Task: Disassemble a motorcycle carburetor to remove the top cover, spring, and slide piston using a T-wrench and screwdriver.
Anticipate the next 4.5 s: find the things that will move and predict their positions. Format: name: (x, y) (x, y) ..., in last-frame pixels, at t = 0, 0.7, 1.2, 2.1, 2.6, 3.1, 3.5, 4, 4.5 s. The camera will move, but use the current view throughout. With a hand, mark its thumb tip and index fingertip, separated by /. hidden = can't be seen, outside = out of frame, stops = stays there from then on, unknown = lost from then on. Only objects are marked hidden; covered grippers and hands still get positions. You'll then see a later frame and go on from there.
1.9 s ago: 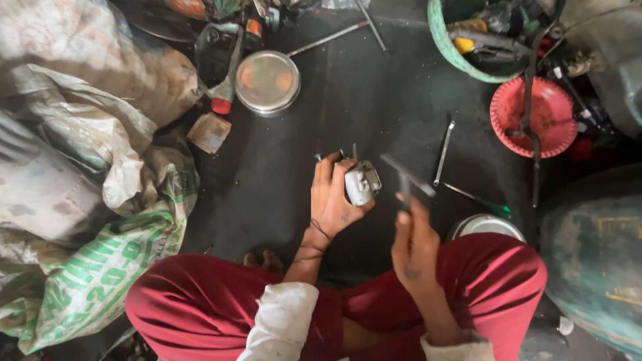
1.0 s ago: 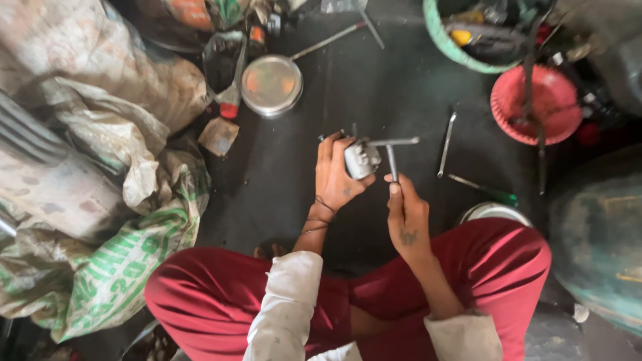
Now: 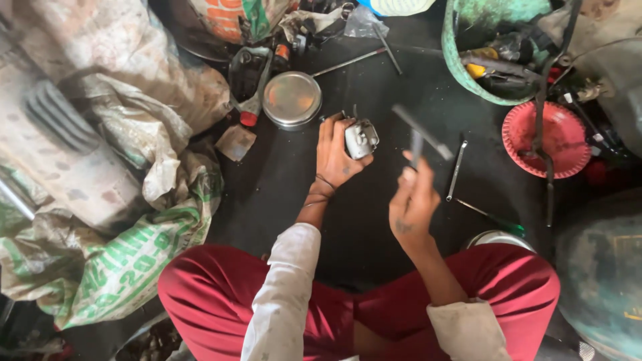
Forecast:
silver metal carburetor: (359, 138) (362, 145) (362, 145) (380, 135) (408, 141) (380, 155) (364, 137) (363, 130) (359, 131)
small metal T-wrench: (416, 148) (396, 148) (420, 160) (418, 144) (420, 107) (382, 121) (448, 121) (423, 174) (401, 166)
left hand: (367, 153)/(352, 120) (369, 159)/(359, 123) (368, 156)/(357, 123) (401, 153)/(369, 112) (381, 140)/(356, 90) (393, 183)/(383, 112) (378, 155)/(356, 115) (376, 146)/(352, 110) (374, 144)/(349, 113)
right hand: (411, 171)/(411, 152) (395, 175)/(394, 164) (412, 184)/(415, 169) (412, 147)/(405, 144) (426, 135)/(400, 142) (395, 127)/(378, 132) (434, 143)/(435, 127) (406, 188)/(410, 181) (393, 185)/(392, 179)

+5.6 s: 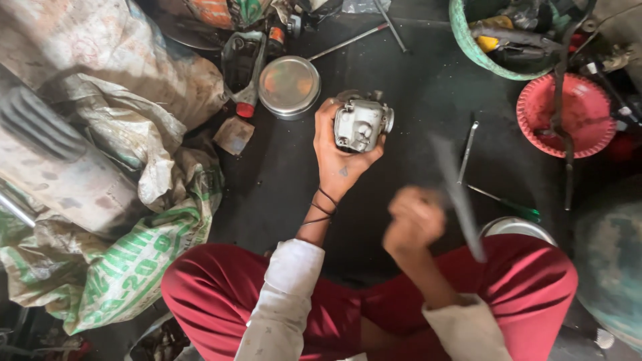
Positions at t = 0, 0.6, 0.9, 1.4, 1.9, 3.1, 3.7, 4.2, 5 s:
silver metal carburetor: (360, 123) (355, 124) (356, 124) (354, 124) (360, 126) (351, 123) (349, 123) (345, 124) (372, 30)
small metal T-wrench: (449, 199) (424, 167) (414, 160) (441, 164) (483, 216) (457, 180) (396, 161) (432, 155) (441, 21)
left hand: (381, 137)/(347, 103) (379, 135)/(336, 104) (381, 136)/(338, 105) (379, 136)/(334, 105) (384, 142)/(340, 108) (378, 133)/(330, 105) (376, 135)/(328, 106) (373, 136)/(324, 105) (353, 31)/(344, 3)
right hand: (410, 205)/(399, 205) (407, 195)/(394, 201) (404, 183)/(391, 199) (416, 194)/(406, 200) (447, 229)/(424, 230) (434, 210)/(424, 196) (389, 186)/(379, 193) (425, 190)/(405, 186) outside

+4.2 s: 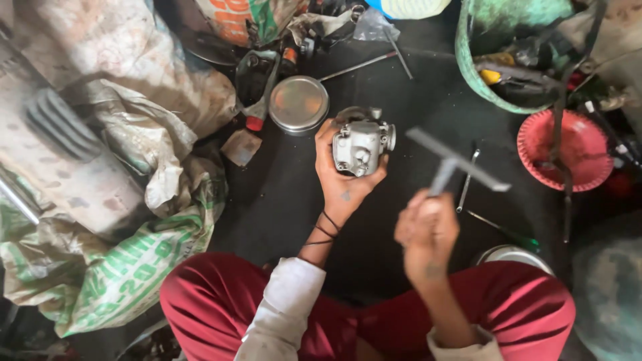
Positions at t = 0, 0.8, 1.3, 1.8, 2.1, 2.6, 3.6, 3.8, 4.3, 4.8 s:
silver metal carburetor: (359, 144) (388, 60) (398, 145) (381, 150) (380, 147) (379, 144) (383, 147) (383, 146) (379, 144) (375, 132)
small metal T-wrench: (441, 178) (450, 57) (400, 142) (499, 133) (452, 127) (445, 143) (509, 166) (443, 155) (470, 163) (429, 207)
left hand: (385, 157)/(341, 126) (373, 61)/(364, 35) (411, 185)/(407, 118) (402, 177)/(392, 137) (405, 179)/(393, 133) (402, 171)/(388, 128) (402, 170)/(389, 124) (401, 170)/(386, 122) (401, 169)/(382, 119) (397, 154)/(368, 108)
right hand: (434, 211)/(414, 206) (426, 35)/(437, 29) (383, 161)/(400, 120) (461, 133)/(464, 132) (455, 148)/(446, 147) (447, 163)/(446, 145) (500, 178)/(512, 149) (444, 178)/(454, 154) (464, 182)/(478, 158) (423, 208)/(423, 199)

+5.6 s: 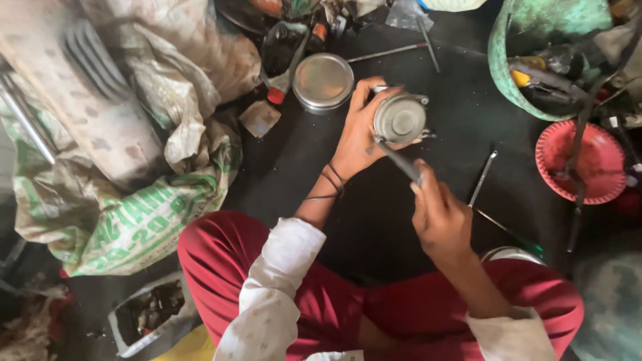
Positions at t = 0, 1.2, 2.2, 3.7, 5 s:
silver metal carburetor: (400, 118) (399, 123) (406, 136) (464, 125) (443, 142)
small metal T-wrench: (409, 170) (427, 207) stops
green-handled screwdriver: (514, 235) (514, 235) outside (552, 155) (564, 83)
left hand: (417, 143)/(403, 91) (419, 145)/(400, 106) (433, 153)/(418, 121) (485, 154)/(464, 108) (462, 166)/(445, 128)
right hand: (416, 186)/(423, 166) (457, 181)/(459, 172) (579, 146)/(577, 145) (594, 5)/(582, 63) (592, 80)/(544, 101)

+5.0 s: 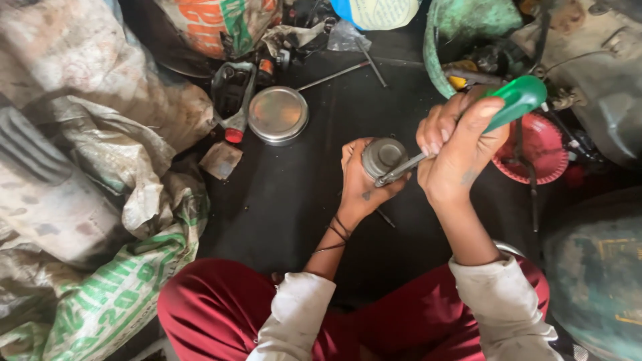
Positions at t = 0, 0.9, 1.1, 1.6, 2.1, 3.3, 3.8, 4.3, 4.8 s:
green-handled screwdriver: (456, 140) (440, 157) (449, 160) (452, 169) (446, 176) (440, 163) (429, 149) (407, 156) (411, 158)
left hand: (406, 179)/(383, 147) (389, 182)/(369, 145) (390, 184)/(369, 144) (384, 182)/(370, 143) (382, 182)/(374, 146) (387, 186)/(374, 151) (401, 187)/(377, 159) stops
right hand: (488, 102)/(457, 120) (460, 139)/(461, 138) (467, 168)/(470, 160) (479, 191)/(460, 170) (482, 197)/(450, 171) (494, 140)/(502, 116) (424, 161)/(443, 141) (396, 172)/(401, 164) (401, 173)/(395, 157)

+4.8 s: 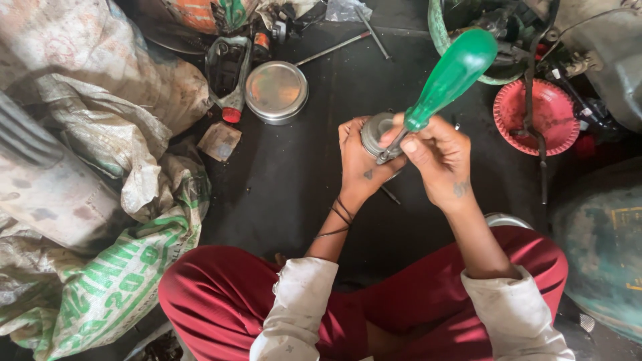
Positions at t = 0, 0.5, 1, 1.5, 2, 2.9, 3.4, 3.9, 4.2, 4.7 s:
silver metal carburetor: (379, 136) (394, 141) stops
green-handled screwdriver: (418, 117) (440, 111) (431, 124) (445, 120) (436, 120) (452, 124) (445, 122) (431, 124) (434, 119) (439, 119)
left hand: (404, 156)/(379, 124) (419, 157)/(392, 127) (416, 155)/(388, 128) (418, 154)/(388, 128) (419, 154)/(389, 126) (418, 155)/(388, 127) (417, 157)/(391, 129) (416, 156)/(387, 129) stops
right hand: (406, 140)/(400, 123) (437, 117)/(457, 87) (449, 138)/(447, 87) (486, 114)/(474, 79) (467, 114)/(464, 89) (466, 120)/(492, 82) (453, 116)/(490, 63) (447, 134)/(450, 103) (450, 121)/(484, 95) (455, 114)/(483, 102)

